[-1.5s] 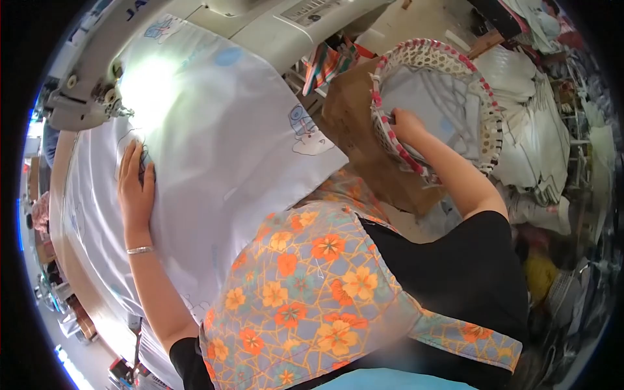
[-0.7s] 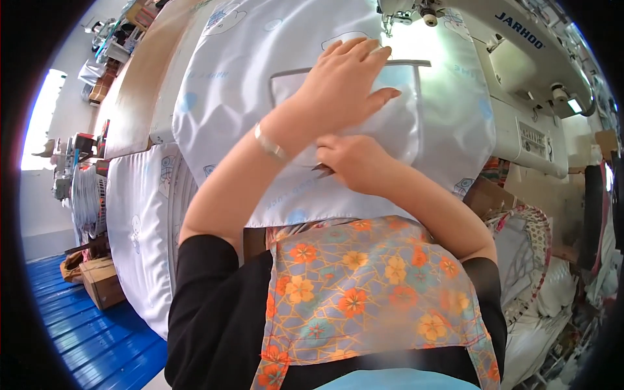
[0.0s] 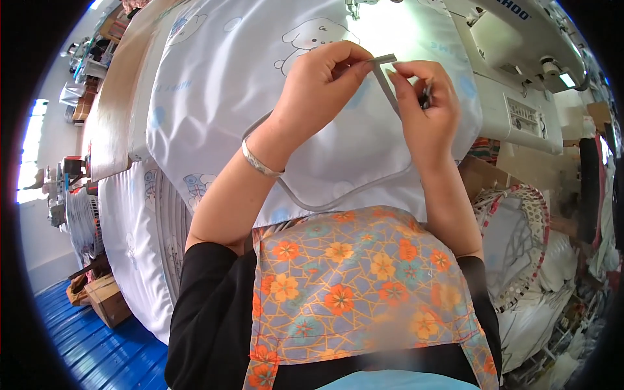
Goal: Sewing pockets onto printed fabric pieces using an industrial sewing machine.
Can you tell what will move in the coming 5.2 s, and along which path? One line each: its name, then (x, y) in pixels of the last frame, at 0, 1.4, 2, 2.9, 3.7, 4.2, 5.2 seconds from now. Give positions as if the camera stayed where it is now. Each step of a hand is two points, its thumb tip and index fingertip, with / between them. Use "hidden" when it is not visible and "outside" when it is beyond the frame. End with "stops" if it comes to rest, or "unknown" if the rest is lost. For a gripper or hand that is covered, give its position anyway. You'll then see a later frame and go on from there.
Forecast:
white cartoon-printed fabric panel: (312, 88) (312, 88) (307, 96) (300, 105) (300, 103) (314, 86) (316, 91)
white pocket with gray trim: (336, 146) (280, 70) (281, 62) (287, 46) (286, 50) (285, 48) (282, 33)
small metal thread snips: (426, 95) (374, 22) (385, 57) (373, 61) (378, 93) (374, 97) (470, 187)
left hand: (365, 67)/(367, 65) (358, 50)/(355, 34) (359, 44)/(354, 30) (157, 164)/(157, 164) (257, 85)/(260, 69) (349, 75)/(361, 54) (348, 55)/(357, 45)
right hand: (391, 76)/(394, 68) (367, 27)/(370, 23) (383, 55)/(367, 40) (378, 60)/(364, 50) (377, 85)/(363, 74) (378, 92)/(361, 77) (454, 186)/(457, 176)

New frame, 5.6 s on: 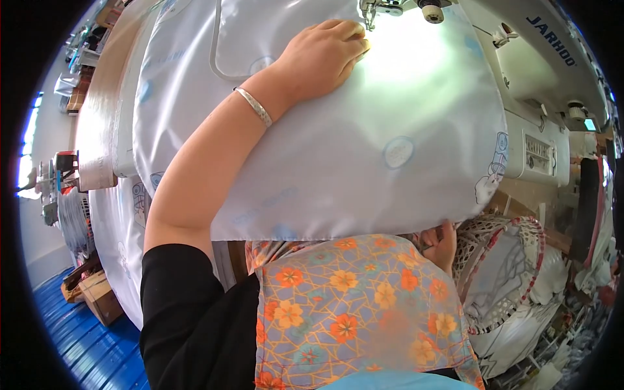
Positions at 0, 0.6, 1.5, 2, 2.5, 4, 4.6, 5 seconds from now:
white cartoon-printed fabric panel: (322, 102) (326, 108) (329, 104) (329, 106) (329, 103) (329, 97) (332, 96) (336, 91)
white pocket with gray trim: (278, 29) (271, 31) (273, 45) (268, 48) (275, 56) (288, 43) (294, 28) (293, 17)
small metal thread snips: hidden hidden (508, 161) (435, 216) (522, 166) (434, 232) (460, 230) (495, 213)
left hand: (354, 55)/(366, 45) (355, 50)/(361, 44) (353, 47)/(364, 39) (348, 48)/(356, 38) (359, 52)/(361, 40) (362, 77)/(369, 61) (353, 69)/(370, 55) (348, 58)/(363, 49)
right hand: (443, 219)/(440, 218) (467, 200)/(477, 192) (500, 148)/(514, 129) (426, 205)/(435, 187) (505, 161)/(504, 146) (449, 216)/(449, 216) (474, 208)/(479, 202) (486, 190)/(495, 185)

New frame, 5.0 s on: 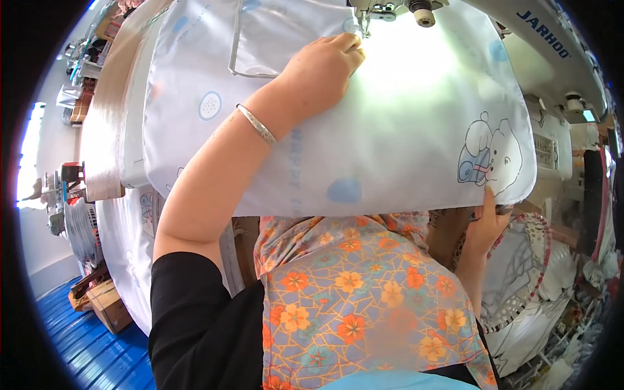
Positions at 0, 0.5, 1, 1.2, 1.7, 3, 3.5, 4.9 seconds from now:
white cartoon-printed fabric panel: (336, 97) (334, 101) (329, 99) (328, 99) (322, 102) (309, 117) (301, 120) (303, 113)
white pocket with gray trim: (291, 27) (288, 26) (281, 22) (271, 25) (271, 30) (274, 61) (281, 65) (283, 48)
small metal thread snips: (499, 211) (507, 191) (518, 150) (495, 163) (414, 206) (394, 99) (379, 118) (385, 99)
left hand: (346, 65)/(360, 55) (345, 61)/(359, 55) (345, 52)/(360, 45) (347, 51)/(358, 46) (341, 51)/(351, 45) (355, 73)/(364, 57) (209, 121)/(222, 100) (209, 104)/(219, 89)
right hand: (489, 189)/(498, 183) (487, 171)/(507, 160) (503, 134)/(517, 124) (507, 105)/(520, 94) (388, 201)/(387, 190) (400, 94)/(391, 80) (383, 108)/(372, 98) (384, 93)/(374, 85)

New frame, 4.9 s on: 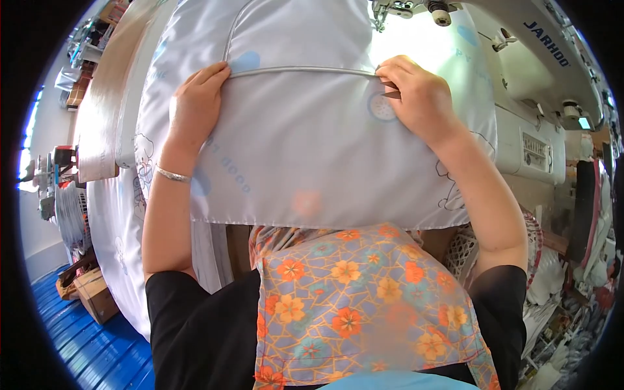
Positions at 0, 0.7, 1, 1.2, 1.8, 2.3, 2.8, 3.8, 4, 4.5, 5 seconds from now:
white cartoon-printed fabric panel: (312, 97) (311, 87) (310, 82) (314, 82) (277, 77) (268, 75) (261, 54) outside outside hidden hidden
white pocket with gray trim: (302, 31) (305, 17) (305, 13) (303, 14) (286, 7) (292, 0) outside outside hidden hidden hidden
small metal thread snips: (393, 91) (392, 69) (398, 59) (407, 57) (377, 63) (248, 40) (423, 69) (484, 58) (483, 60) (477, 56) (481, 54)
white cartoon-printed fabric panel: (117, 239) (117, 239) (117, 239) (117, 239) (117, 239) (117, 239) (117, 239) (117, 239) (117, 239) (117, 239) (116, 268)
left hand: (216, 83)/(228, 69) (220, 58)/(232, 47) (224, 48)/(235, 38) (226, 45)/(236, 36) (212, 60)/(211, 47) (221, 47)/(221, 47) (262, 111)/(258, 75) outside (318, 12)/(315, 6) (147, 204)/(131, 201) (150, 209)/(143, 207)
right hand: (392, 85)/(384, 76) (394, 67)/(380, 51) (399, 58)/(387, 45) (407, 57)/(397, 44) (382, 71)/(372, 49) (244, 43)/(252, 34) (401, 72)/(407, 53) (478, 53)/(474, 46) (476, 52)/(471, 48) (469, 51)/(463, 44) (472, 50)/(465, 45)

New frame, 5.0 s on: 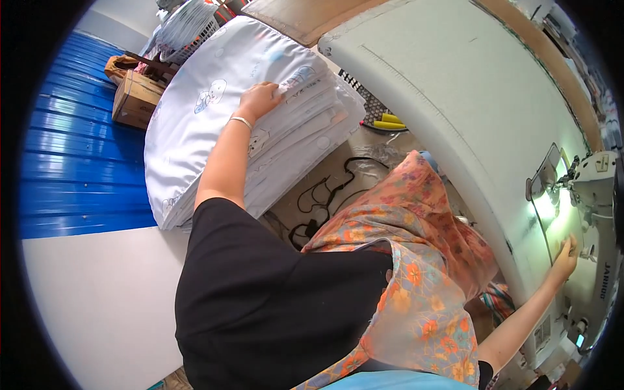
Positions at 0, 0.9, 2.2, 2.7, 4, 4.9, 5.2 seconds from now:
small metal thread snips: (571, 248) (471, 229) (511, 331) (505, 338) (533, 288) (530, 294) (529, 294)
white cartoon-printed fabric panel: (207, 100) (409, 69) (486, 176) (483, 174) (478, 175) (468, 170) (469, 166)
left hand: (282, 96)/(275, 88) (523, 96)/(527, 86) (403, 31)/(394, 17) (393, 39)/(381, 25) (513, 88)/(519, 79) (555, 121)/(556, 111) (554, 126)/(556, 113)
right hand: (570, 241)/(569, 234) (478, 229)/(485, 201) (511, 321)/(515, 313) (508, 329)/(511, 321) (532, 287)/(540, 273) (533, 288)/(537, 280) (534, 287)/(537, 280)

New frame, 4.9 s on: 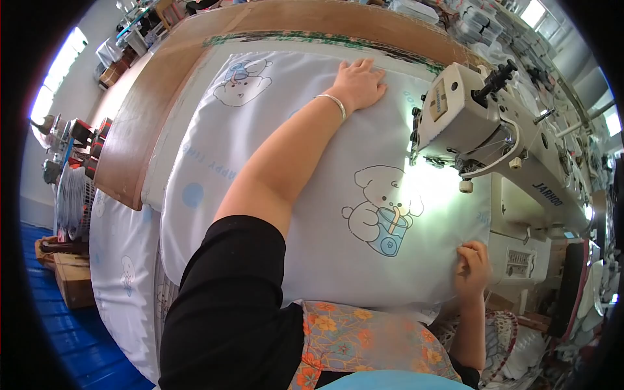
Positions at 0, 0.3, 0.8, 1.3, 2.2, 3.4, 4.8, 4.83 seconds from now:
small metal thread snips: (465, 265) (463, 267) hidden hidden hidden hidden (442, 275) (441, 274)
white pocket with gray trim: hidden hidden hidden hidden (462, 351) (368, 225) (358, 307) (357, 306)
left hand: (383, 84)/(380, 70) (383, 90)/(381, 74) (200, 239)/(181, 220) (142, 258)/(140, 245) (314, 221)/(323, 190) (382, 317)/(401, 303) (401, 261)/(418, 253) (400, 260)/(418, 253)
right hand: (465, 256)/(462, 249) (466, 255)/(463, 249) (474, 262)/(476, 255) (477, 305)/(479, 300) (471, 338)/(474, 338) (367, 293)/(370, 284) (420, 262)/(419, 256) (418, 262)/(417, 255)

